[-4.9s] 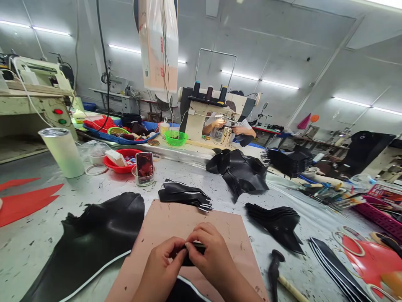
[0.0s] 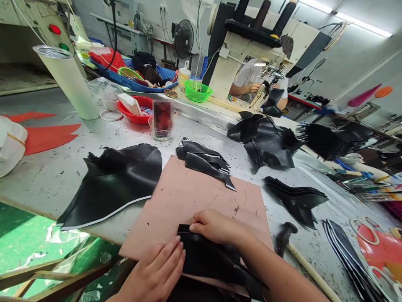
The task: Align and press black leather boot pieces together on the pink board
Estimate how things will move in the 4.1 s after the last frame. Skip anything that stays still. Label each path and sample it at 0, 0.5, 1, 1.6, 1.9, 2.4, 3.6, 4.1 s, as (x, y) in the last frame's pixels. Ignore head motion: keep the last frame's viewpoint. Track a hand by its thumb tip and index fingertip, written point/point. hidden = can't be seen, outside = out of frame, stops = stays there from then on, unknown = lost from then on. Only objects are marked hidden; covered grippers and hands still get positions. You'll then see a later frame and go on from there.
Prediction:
narrow black leather strip: (210, 268) (210, 268) (210, 268) (210, 268) (210, 268) (210, 268) (200, 256) (195, 252)
flared black leather piece: (220, 253) (219, 254) (223, 236) (219, 233) (218, 232) (220, 230) (218, 236) (193, 235)
large black leather panel with white edge: (116, 183) (116, 183) (116, 183) (116, 183) (116, 183) (116, 183) (118, 178) (110, 170)
left hand: (179, 272)/(187, 256) (189, 277)/(187, 253) (196, 294)/(199, 240) (203, 294)/(209, 242) (212, 298)/(218, 246) (221, 300)/(231, 251) (125, 206)/(128, 195) (109, 196)/(121, 195)
right hand: (192, 228)/(194, 235) (195, 235)/(197, 228) (255, 228)/(227, 226) (236, 237)/(225, 210) (235, 235)/(233, 221) (249, 249)/(247, 233) (223, 247)/(206, 240) (169, 207)/(167, 195)

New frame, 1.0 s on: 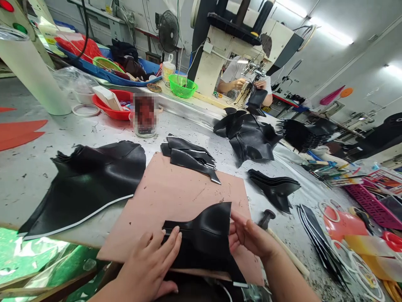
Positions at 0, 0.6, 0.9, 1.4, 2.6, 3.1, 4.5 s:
narrow black leather strip: (196, 258) (196, 258) (196, 258) (196, 258) (184, 252) (176, 248) (176, 248)
flared black leather piece: (206, 230) (203, 227) (202, 226) (204, 224) (200, 230) (174, 232) (174, 232)
large black leather panel with white edge: (91, 183) (91, 183) (91, 183) (91, 183) (93, 180) (82, 170) (202, 188)
left hand: (180, 289)/(184, 236) (187, 289)/(194, 237) (196, 290)/(203, 240) (206, 292)/(215, 244) (101, 209)/(105, 197) (79, 199)/(96, 197) (168, 201)/(172, 203)
right hand: (234, 219)/(211, 220) (219, 230)/(210, 204) (218, 228)/(217, 214) (232, 240)/(230, 225) (205, 240)/(188, 235) (149, 206)/(148, 194) (177, 204)/(170, 206)

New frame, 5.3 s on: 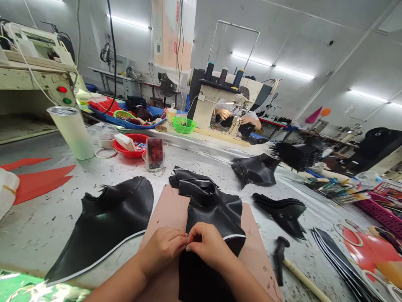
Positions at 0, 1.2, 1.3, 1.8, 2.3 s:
narrow black leather strip: (201, 289) (203, 295) outside stops
flared black leather piece: (198, 267) (215, 256) (201, 262) stops
large black leather panel with white edge: (215, 218) (215, 219) (216, 219) (219, 229) (218, 226)
left hand: (189, 243)/(190, 244) (193, 243)/(187, 243) (192, 248)/(185, 248) (189, 271)/(195, 274) outside/(196, 289)
right hand: (190, 247)/(187, 246) (210, 285)/(199, 264) (204, 277)/(196, 252) (205, 294)/(207, 295) (203, 279)/(206, 284)

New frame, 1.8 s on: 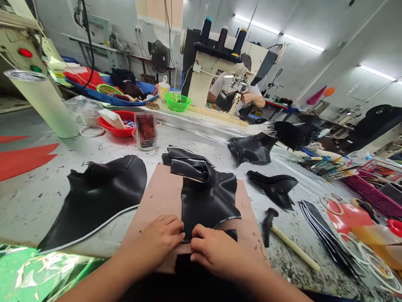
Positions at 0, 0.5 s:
left hand: (180, 239)/(185, 241) (174, 264)/(186, 253)
right hand: (194, 257)/(196, 257) (192, 245)/(195, 249)

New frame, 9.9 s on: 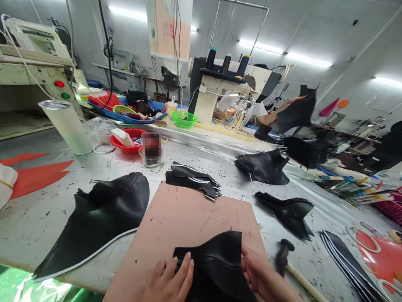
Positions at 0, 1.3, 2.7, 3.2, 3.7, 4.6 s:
flared black leather piece: (217, 260) (219, 254) hidden (214, 254) (229, 276) (229, 276)
large black leather panel with white edge: (100, 220) (100, 220) (100, 220) (92, 215) (84, 225) (211, 230)
left hand: (178, 282)/(194, 263) outside/(217, 267) (99, 217)/(100, 204) (79, 203)/(74, 184) (73, 230)/(87, 226) (182, 227)/(180, 232)
right hand: (240, 252)/(222, 247) (244, 268)/(237, 240) unknown

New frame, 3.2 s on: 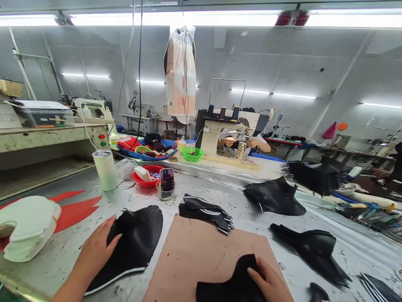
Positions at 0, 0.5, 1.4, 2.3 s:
flared black leather piece: (236, 285) outside stops
large black leather panel with white edge: (129, 243) (129, 249) (230, 259) (236, 259)
left hand: (118, 232)/(115, 215) (117, 255)/(125, 253) (202, 260)/(200, 266) (207, 270)/(207, 277)
right hand: (247, 268)/(245, 269) (258, 278)/(259, 260) (248, 228)/(231, 219) (212, 285)/(205, 293)

